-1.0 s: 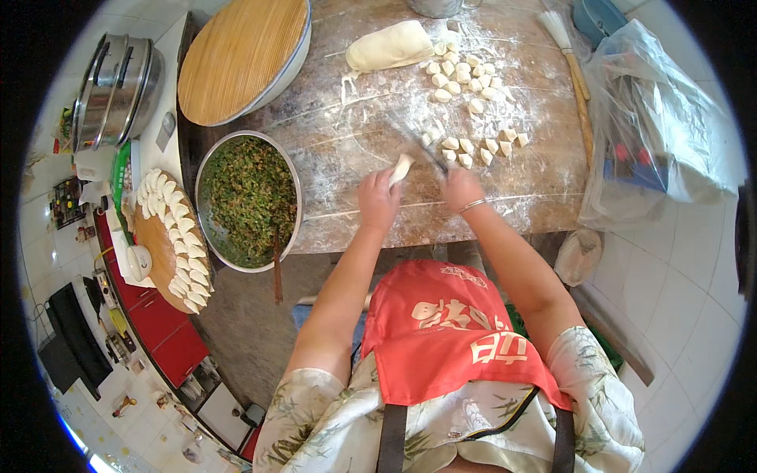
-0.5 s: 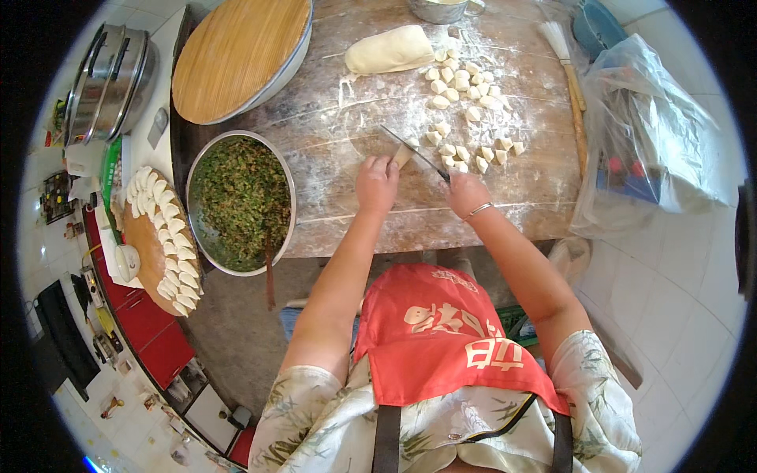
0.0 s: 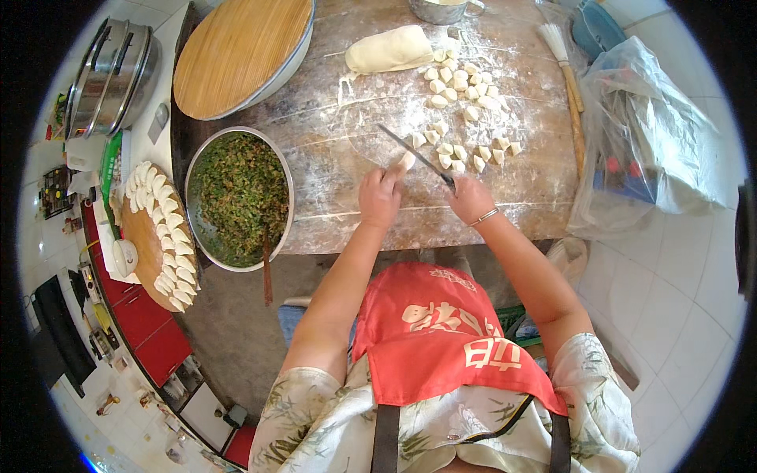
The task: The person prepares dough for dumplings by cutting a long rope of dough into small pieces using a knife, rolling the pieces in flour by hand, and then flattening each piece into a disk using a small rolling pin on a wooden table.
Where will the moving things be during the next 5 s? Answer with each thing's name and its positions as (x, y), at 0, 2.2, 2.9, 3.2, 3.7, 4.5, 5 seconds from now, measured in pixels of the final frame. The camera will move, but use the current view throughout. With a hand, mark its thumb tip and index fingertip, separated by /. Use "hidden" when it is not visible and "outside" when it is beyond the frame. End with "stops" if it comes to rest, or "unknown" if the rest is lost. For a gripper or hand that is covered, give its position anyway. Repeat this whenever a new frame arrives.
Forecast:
black kitchen knife: (419, 157) (380, 188) (540, 199) (565, 157) (569, 149) stops
thin rope of dough: (402, 166) (367, 192) hidden hidden hidden hidden hidden
left hand: (395, 188)/(399, 170) (371, 196)/(364, 189) (374, 145)/(364, 126) (394, 164)/(367, 147) (396, 135)/(377, 122) (392, 121)/(369, 101) (389, 116)/(370, 98)
right hand: (443, 188)/(453, 184) (415, 211)/(424, 209) (530, 193)/(537, 195) (550, 187)/(561, 185) (503, 139)/(506, 138) (437, 12)/(439, 6) (483, 37)/(482, 40)

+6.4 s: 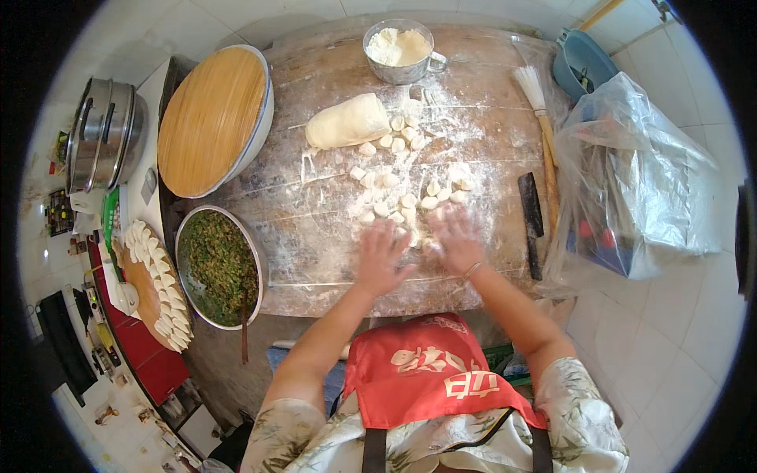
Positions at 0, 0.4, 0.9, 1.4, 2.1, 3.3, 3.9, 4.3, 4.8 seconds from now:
large lump of dough: (348, 122) (348, 122) (348, 122) (348, 122) (348, 122) (348, 122) (348, 122) (349, 117) (328, 91)
bunch of small dough pieces: (410, 195) (400, 164) (416, 165) (412, 182) (407, 186) (435, 174) (412, 161) (419, 154) (422, 152)
left hand: (410, 257)/(408, 225) (378, 206)/(380, 180) (430, 191)/(432, 160) (415, 210)/(406, 179) (358, 228)/(352, 205) (421, 200)/(434, 174) (381, 168)/(347, 156) (370, 154)/(353, 124) (331, 115)/(319, 84)
right hand: (429, 243)/(430, 210) (397, 200)/(402, 168) (455, 146)/(464, 116) (426, 218)/(423, 188) (387, 206)/(385, 176) (454, 186)/(457, 152) (428, 238)/(417, 202) (451, 188)/(454, 153) (469, 192)/(489, 159)

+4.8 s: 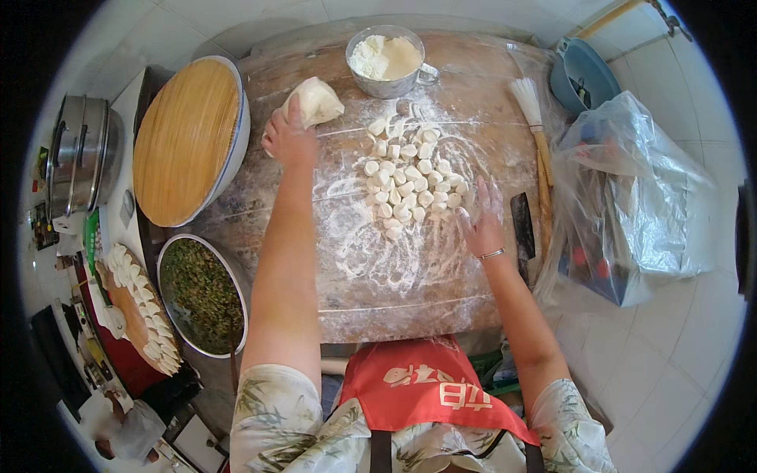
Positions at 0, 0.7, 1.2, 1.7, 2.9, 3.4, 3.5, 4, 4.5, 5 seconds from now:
large lump of dough: (310, 106) (306, 120) (306, 120) (306, 120) (318, 181) (396, 302) (400, 297) (408, 251) (421, 261) (411, 277)
bunch of small dough pieces: (410, 173) (408, 171) (394, 165) (404, 163) stops
left hand: (314, 131)/(300, 98) (393, 219)/(399, 193) (382, 162)/(375, 137) (370, 179)/(363, 152) (314, 183)/(314, 165) (403, 317)/(408, 284) (412, 316)/(414, 285) (427, 220)/(416, 213) (409, 238)/(408, 220) (406, 276)/(391, 251)
right hand: (459, 215)/(480, 180) (441, 217)/(453, 200) (398, 166)/(403, 135) (441, 178)/(450, 144) (492, 255)/(502, 236) (416, 300)/(420, 278) (417, 300)/(422, 277) (438, 213)/(444, 197) (434, 245)/(444, 220) (413, 272)/(423, 248)

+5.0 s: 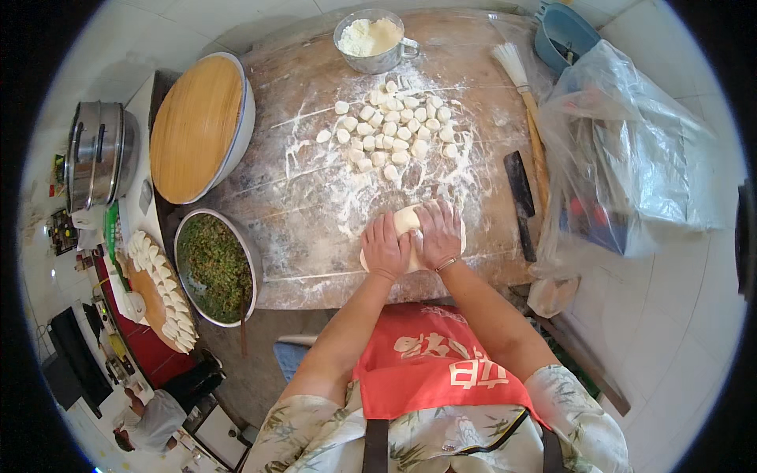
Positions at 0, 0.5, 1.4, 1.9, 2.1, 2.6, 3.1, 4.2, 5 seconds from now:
large lump of dough: (410, 236) (425, 209) (396, 240) (392, 247) (392, 247) (393, 216) (400, 260) (405, 239) (384, 261)
left hand: (406, 236)/(390, 212) (395, 204)/(390, 193) (404, 221)/(391, 202) (410, 209)/(407, 205) (411, 257)/(407, 236) (412, 191)/(403, 183) (409, 272)/(400, 246) (417, 249)/(413, 229) (389, 278)/(387, 256)
right hand: (414, 232)/(421, 209) (445, 181)/(454, 174) (410, 219)/(416, 194) (409, 224)/(415, 207) (408, 256)/(412, 232) (418, 189)/(422, 176) (397, 268)/(401, 249) (418, 248)/(423, 226) (414, 275)/(417, 239)

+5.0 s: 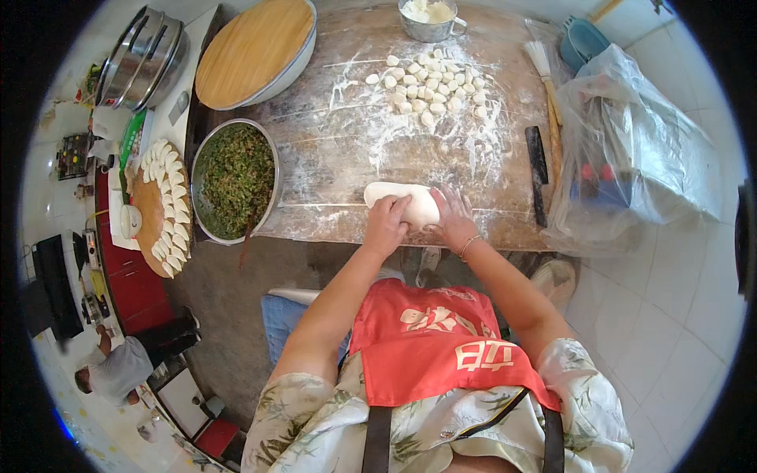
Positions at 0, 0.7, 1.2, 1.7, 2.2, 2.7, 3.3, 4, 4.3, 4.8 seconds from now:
large lump of dough: (403, 203) (381, 157) (362, 134) (368, 134) (245, 34) (253, 80) hidden hidden hidden hidden
round bamboo lid: (254, 52) (254, 52) (253, 52) (253, 35) (213, 2) (232, 43) (255, 51) stops
left hand: (405, 222)/(409, 196) (268, 97)/(271, 99) (247, 100)/(254, 106) (239, 68)/(243, 78) (171, 55)/(178, 58) (215, 84)/(221, 88) (282, 104)/(291, 113) (403, 103)/(391, 78) (405, 92)/(406, 74) (394, 132)/(389, 115)
right hand: (429, 225)/(438, 189) (390, 155)/(397, 143) (346, 135)/(381, 128) (367, 124)/(386, 117) (261, 40)/(266, 19) (330, 69)/(333, 69) (429, 148)/(427, 148) (444, 86)/(451, 70) (440, 86)/(437, 75) (461, 130)/(465, 114)

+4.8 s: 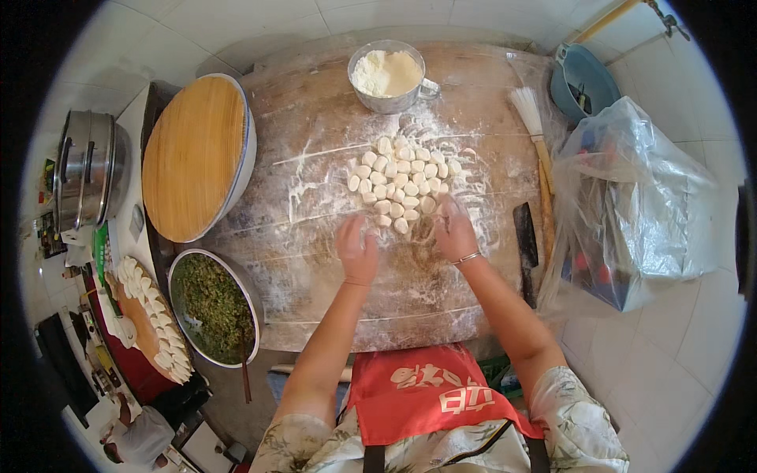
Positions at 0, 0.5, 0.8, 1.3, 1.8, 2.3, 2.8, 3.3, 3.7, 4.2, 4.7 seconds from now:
small round dough piece: hidden hidden hidden hidden (375, 214) (365, 249) (372, 259) (380, 270) stops
small round dough piece: hidden hidden hidden (432, 209) (434, 207) (462, 246) (437, 257) (410, 269) stops
small round dough piece: hidden hidden hidden hidden hidden (387, 216) (387, 216) (386, 215) (351, 237) hidden hidden
small round dough piece: hidden hidden hidden hidden hidden (402, 224) (402, 224) (403, 222) (417, 240) hidden hidden
left hand: (367, 231)/(359, 211) (371, 101)/(369, 91) (373, 86)/(373, 79) (365, 149)/(371, 139) (380, 223)/(367, 202) (374, 252)/(367, 245) (399, 227)/(371, 202) (389, 233)/(381, 210) (359, 242)/(352, 226) (372, 224)/(349, 197) (371, 245)/(365, 227)
right hand: (442, 217)/(446, 195) (487, 194)/(480, 198) (486, 193)/(479, 196) (478, 187)/(472, 190) (434, 216)/(439, 201) (459, 247)/(463, 234) (437, 238)/(462, 212) (405, 240)/(409, 225) (416, 243)/(416, 228) (445, 231)/(466, 205) (423, 250)/(426, 226)

